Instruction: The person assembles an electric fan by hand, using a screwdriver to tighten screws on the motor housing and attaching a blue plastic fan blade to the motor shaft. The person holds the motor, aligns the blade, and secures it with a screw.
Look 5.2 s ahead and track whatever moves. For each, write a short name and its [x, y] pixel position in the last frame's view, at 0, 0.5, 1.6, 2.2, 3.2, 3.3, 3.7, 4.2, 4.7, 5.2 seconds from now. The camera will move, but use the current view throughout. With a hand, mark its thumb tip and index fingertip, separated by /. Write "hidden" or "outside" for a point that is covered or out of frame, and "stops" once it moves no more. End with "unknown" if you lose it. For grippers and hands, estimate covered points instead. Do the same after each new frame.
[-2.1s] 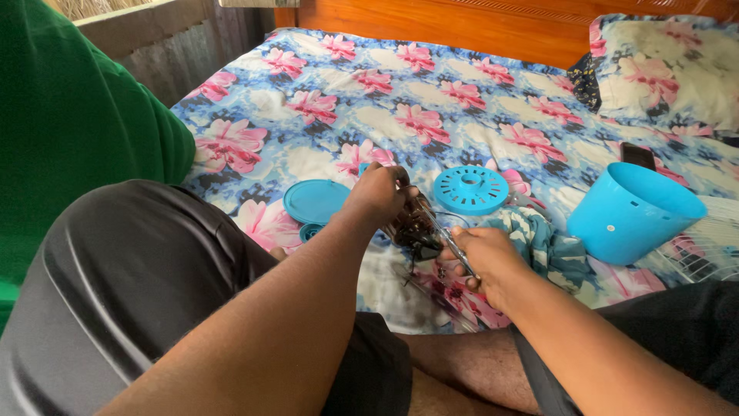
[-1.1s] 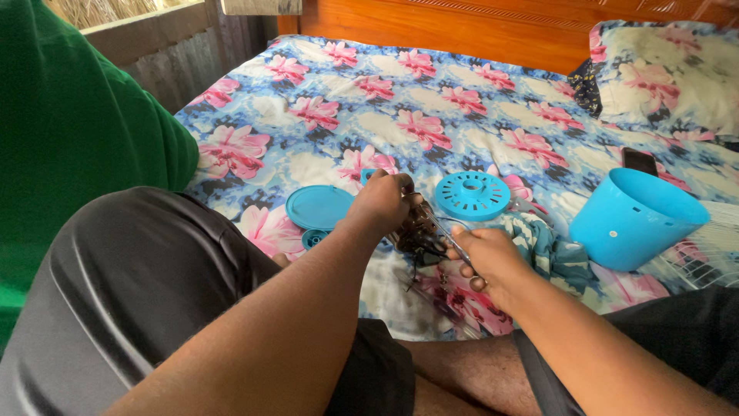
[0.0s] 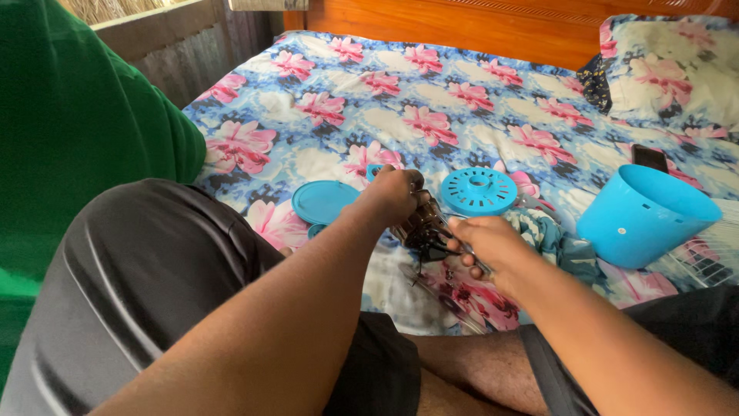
metal fan motor with wires and capacitor: [420, 221] [414, 220] [416, 219] [415, 218] [422, 202] [426, 193] [431, 179] [386, 227] [493, 90] [477, 138]
slim clear-handled screwdriver: [462, 243] [462, 245] hidden hidden [522, 276] stops
left hand: [425, 199]/[421, 184] [424, 204]/[420, 187] [423, 200]/[416, 185] [423, 199]/[417, 181] [435, 206]/[409, 172] [436, 184]/[402, 162] [420, 162]/[404, 167] [364, 210]/[369, 213] [497, 49]/[429, 86] [481, 103]/[476, 124]
right hand: [452, 223]/[454, 239] [451, 219]/[449, 231] [457, 226]/[451, 232] [451, 224]/[450, 231] [487, 236]/[490, 228] [490, 229]/[491, 222] [498, 249]/[504, 235] [530, 316]/[524, 325] [570, 364]/[562, 374] [619, 214]/[596, 230]

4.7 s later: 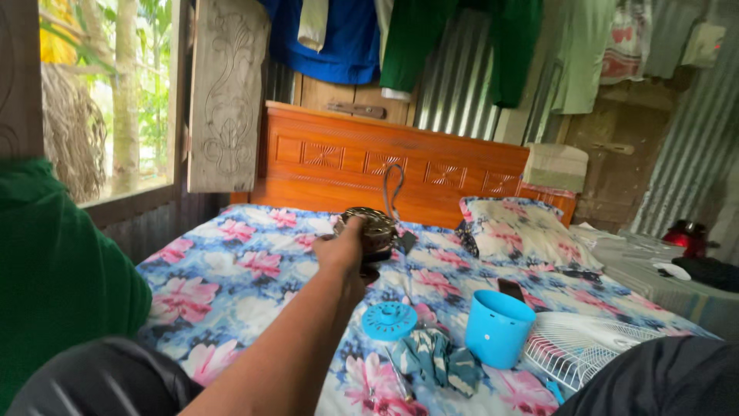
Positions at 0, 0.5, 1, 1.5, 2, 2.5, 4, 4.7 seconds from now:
metal fan motor with wires and capacitor: [367, 235] [363, 260] [357, 267] [352, 282] [347, 310] [351, 316] [356, 320] [356, 320]
left hand: [363, 217]/[336, 233] [360, 241]/[365, 252] [360, 256]/[333, 273] [348, 270]/[344, 276] [343, 284]/[343, 295] [343, 292]/[342, 300] [352, 293]/[359, 300] [349, 291]/[344, 286]
right hand: [429, 392]/[432, 407] [421, 288]/[422, 301] [374, 255]/[372, 247] [374, 266]/[368, 262] [386, 279]/[381, 278] [383, 287]/[381, 290] stops

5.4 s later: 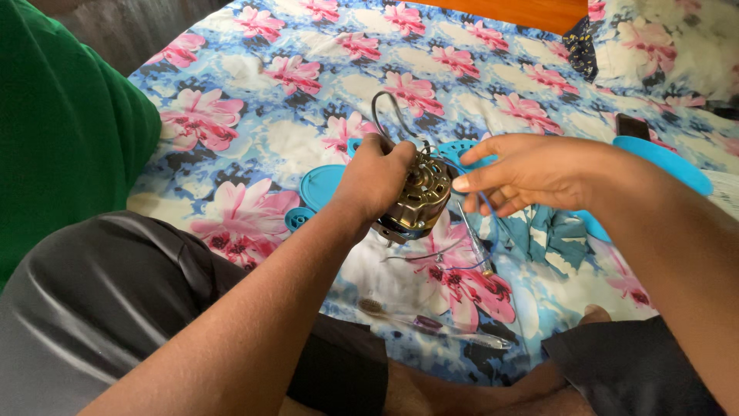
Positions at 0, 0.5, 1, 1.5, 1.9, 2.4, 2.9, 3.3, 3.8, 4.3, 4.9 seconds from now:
metal fan motor with wires and capacitor: [415, 196] [424, 198] [417, 193] [412, 194] [417, 198] [416, 199] [418, 199] [421, 200] [423, 201] [431, 204] [424, 201]
left hand: [408, 147]/[399, 155] [413, 152]/[411, 154] [407, 144]/[411, 155] [405, 149]/[409, 154] [410, 145]/[413, 148] [424, 150]/[416, 158] [417, 152]/[418, 153] [421, 159]/[420, 146] [426, 161]/[438, 152] [431, 162]/[441, 158] [426, 153]/[419, 143]
right hand: [462, 181]/[462, 170] outside/[366, 11] [465, 166]/[459, 176] [459, 153]/[454, 155] [456, 142]/[454, 148] [451, 144]/[446, 148] [454, 145]/[449, 146] [473, 141]/[448, 142] [478, 135]/[461, 118] [476, 136]/[463, 135] [474, 151]/[467, 152]

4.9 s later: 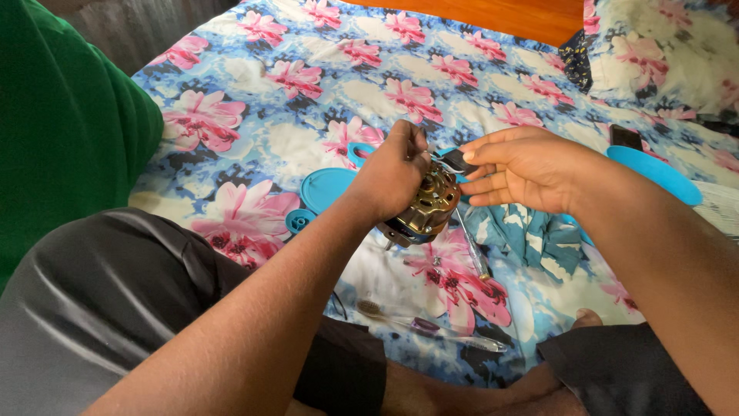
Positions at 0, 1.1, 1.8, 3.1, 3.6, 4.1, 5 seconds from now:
metal fan motor with wires and capacitor: [424, 202] [421, 200] [418, 200] [415, 198] [410, 192] [414, 194] [416, 199]
left hand: [426, 155]/[420, 145] [429, 156]/[425, 156] [417, 142]/[416, 126] [407, 144]/[407, 130] [400, 132]/[390, 107] [407, 142]/[407, 124] [420, 154]/[418, 118]
right hand: [474, 154]/[466, 155] [449, 160]/[450, 151] [445, 160]/[441, 156] [437, 158]/[441, 145] [435, 159]/[434, 145] [435, 155]/[439, 139] [437, 165]/[449, 142]

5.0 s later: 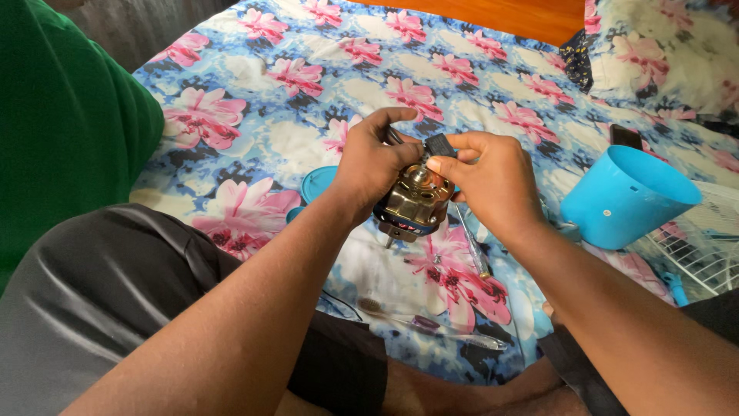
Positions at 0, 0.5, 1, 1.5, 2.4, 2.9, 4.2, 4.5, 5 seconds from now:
metal fan motor with wires and capacitor: [415, 198] [415, 195] [420, 199] [433, 196] stops
left hand: [418, 153]/[416, 117] [411, 146]/[400, 119] [409, 150]/[405, 129] [419, 157]/[411, 132] [418, 151]/[407, 134] [418, 150]/[410, 127] [418, 148]/[410, 135] stops

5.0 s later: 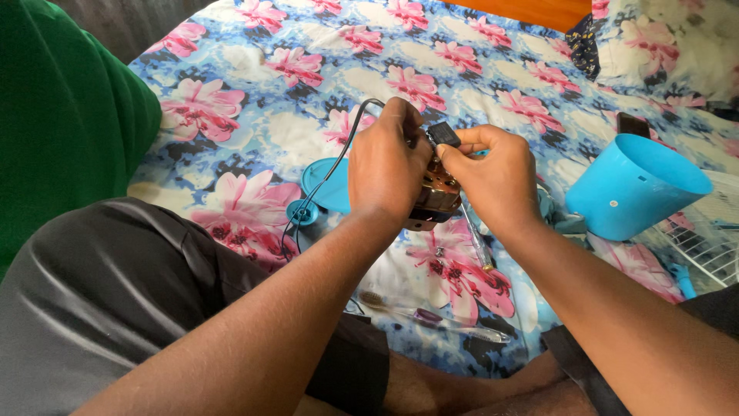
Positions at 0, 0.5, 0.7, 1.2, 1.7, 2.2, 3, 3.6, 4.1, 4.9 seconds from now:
left hand: [423, 144]/[411, 127] [426, 145]/[416, 127] [426, 144]/[418, 128] [426, 146]/[424, 128] [429, 147]/[426, 142] [421, 145]/[418, 114] [443, 154]/[420, 120] [455, 205]/[422, 128] [455, 202]/[419, 127] [423, 152]/[416, 126]

